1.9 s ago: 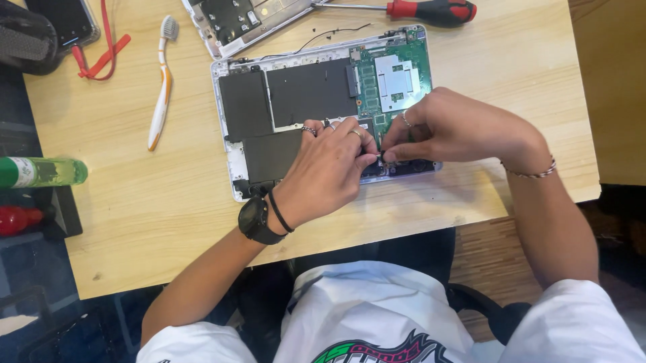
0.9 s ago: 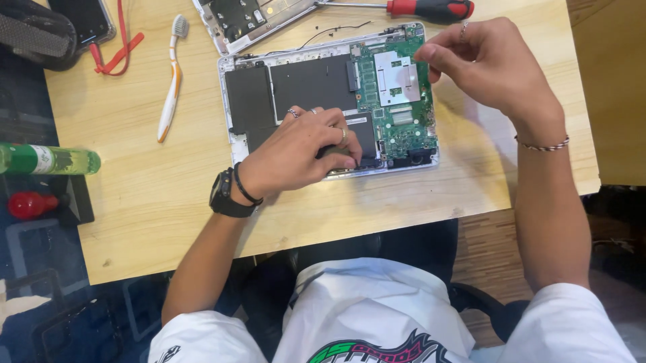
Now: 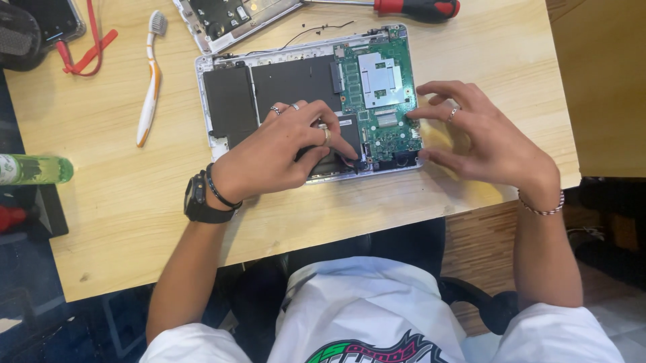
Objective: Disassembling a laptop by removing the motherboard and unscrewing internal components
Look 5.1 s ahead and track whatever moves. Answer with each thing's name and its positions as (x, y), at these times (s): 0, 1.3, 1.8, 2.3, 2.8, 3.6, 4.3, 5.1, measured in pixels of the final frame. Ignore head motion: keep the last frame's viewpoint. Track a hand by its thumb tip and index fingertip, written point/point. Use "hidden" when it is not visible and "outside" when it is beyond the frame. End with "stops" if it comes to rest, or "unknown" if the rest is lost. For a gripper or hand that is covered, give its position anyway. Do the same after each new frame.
green laptop motherboard: (382, 96) (382, 96) (379, 76) (379, 79) (379, 81) (380, 85) (379, 80) (375, 82)
left hand: (322, 145)/(353, 163) (330, 98)/(339, 59) (342, 96)/(354, 86) (341, 101)/(350, 89) (346, 98)/(347, 98) (346, 97)/(345, 100) (346, 99)/(344, 105) (346, 94)/(344, 100)
right hand: (423, 157)/(409, 118) (418, 130)/(424, 118) (427, 132)/(425, 125) (428, 133)/(425, 127) (427, 131)/(424, 111) (427, 128)/(422, 113) (420, 136)/(417, 116) (425, 129)/(422, 110)

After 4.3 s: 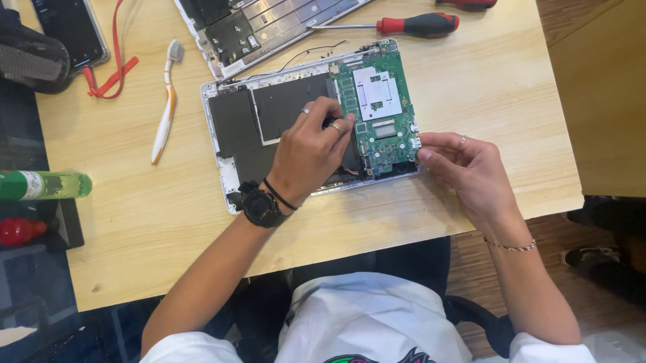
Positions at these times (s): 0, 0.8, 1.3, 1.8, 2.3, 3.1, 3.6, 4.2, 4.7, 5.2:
green laptop motherboard: (378, 108) (381, 104) (380, 99) (382, 89) (384, 86) (382, 92) (377, 91) (385, 89) stops
left hand: (349, 121)/(347, 127) (349, 118)/(346, 123) (348, 111)/(346, 117) (348, 110)/(354, 99) (331, 97)/(319, 58) (324, 108)/(330, 70) (320, 102)/(327, 69) (339, 151)/(360, 87) (337, 148)/(352, 81) (371, 142)/(367, 84)
right hand: (420, 158)/(418, 138) (425, 151)/(423, 133) (417, 146)/(418, 128) (435, 122)/(431, 113) (435, 134)/(425, 123) (410, 145)/(408, 123) (412, 131)/(407, 116) (422, 133)/(411, 119) (415, 134)/(409, 120) (409, 142)/(403, 124)

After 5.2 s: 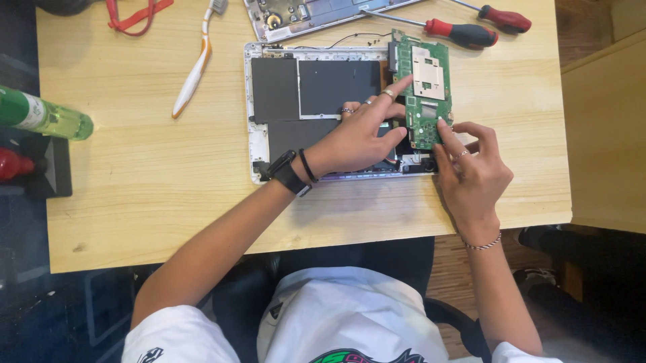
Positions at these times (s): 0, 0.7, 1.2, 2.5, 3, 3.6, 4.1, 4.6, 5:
green laptop motherboard: (425, 88) (416, 96) stops
left hand: (404, 133)/(410, 77) (414, 89)/(415, 77) (415, 83)/(416, 77) (418, 77)/(410, 82) (413, 83)/(413, 83) (417, 80)/(410, 83) (418, 78)/(409, 83) (420, 78)/(401, 88) (419, 79)/(401, 88)
right hand: (437, 140)/(439, 121) (452, 129)/(441, 109) (433, 107)/(426, 102) (434, 103)/(427, 110) (431, 110)/(427, 108) (437, 111)/(428, 109) (432, 108)/(424, 107) (408, 127)/(429, 110) (412, 117)/(423, 115)

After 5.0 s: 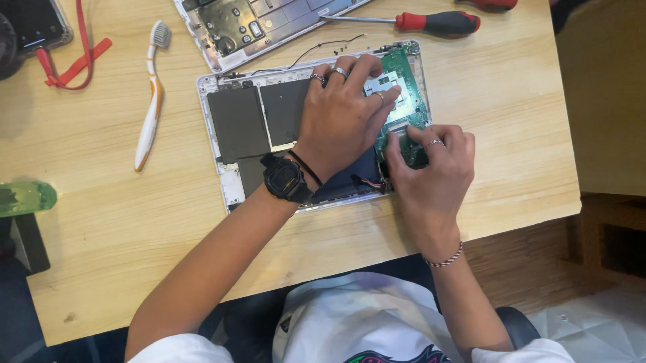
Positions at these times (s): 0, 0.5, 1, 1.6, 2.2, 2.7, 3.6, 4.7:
green laptop motherboard: (393, 108) (395, 108) (399, 112) (396, 115) (395, 115) (394, 112) (392, 109) (437, 106)
left hand: (397, 96)/(379, 105) (400, 95)/(379, 107) (399, 100)/(382, 107) (391, 104)/(387, 56) (393, 105)/(390, 56) (391, 99)/(397, 39) (376, 66)/(383, 37) (392, 67)/(389, 45)
right hand: (396, 133)/(408, 131) (403, 140)/(408, 144) (410, 137)/(411, 131) (400, 160)/(422, 127) (429, 137)/(417, 133) (428, 149)/(412, 141) (431, 137)/(429, 121) (586, 126)/(461, 119)

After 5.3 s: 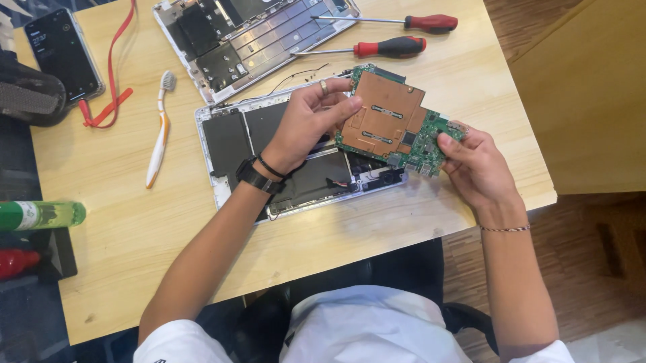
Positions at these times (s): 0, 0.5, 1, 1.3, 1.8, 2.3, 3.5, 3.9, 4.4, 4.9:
green laptop motherboard: (396, 121) (402, 117) (402, 149) (407, 145) (427, 138) (419, 143) (366, 140) stops
screwdriver with black and red handle: (371, 48) (371, 48) (371, 48) (371, 48) (371, 48) (371, 48) (394, 43) (455, 54) (434, 136) (418, 138)
left hand: (358, 100)/(358, 86) (361, 101)/(366, 93) (323, 142)/(370, 98) (354, 115)/(364, 69) (266, 47)/(269, 15) (223, 61)/(235, 49) (256, 117)/(257, 112) (331, 193)/(340, 166) (346, 184)/(338, 173) (346, 184)/(338, 172)
right hand: (439, 137)/(433, 133) (443, 140)/(433, 139) (427, 171)/(420, 178) (473, 150)/(456, 150) (475, 136)/(479, 131) (458, 133)/(472, 130) (407, 55)/(411, 30) outside/(496, 4) (481, 108)/(458, 93) (458, 117)/(444, 99)

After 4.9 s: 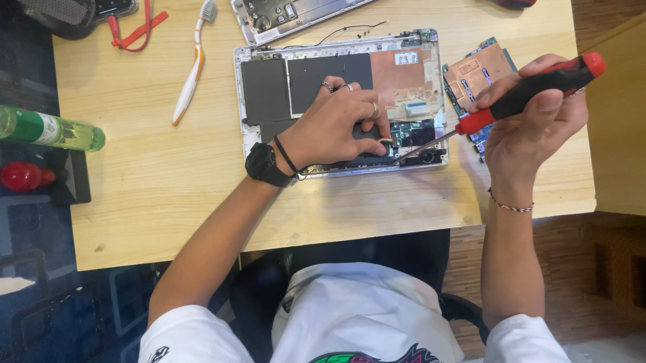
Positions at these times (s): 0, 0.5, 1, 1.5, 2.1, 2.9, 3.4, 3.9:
screwdriver with black and red handle: (491, 115) (493, 116) (488, 120) (440, 153) (424, 153) (420, 161) (421, 163) (436, 157)
left hand: (387, 156)/(380, 142) (387, 156)/(382, 143) (387, 156)/(382, 142) (407, 165)/(429, 140) (412, 165)/(416, 169) (411, 172)/(414, 172) (417, 175)/(409, 162) (419, 176)/(404, 163)
right hand: (554, 95)/(525, 77) (555, 98)/(532, 78) (541, 114)/(517, 84) (418, 162)/(456, 114) (403, 149)/(440, 132) (417, 160)/(451, 98) (418, 149)/(465, 119) (429, 154)/(442, 109)

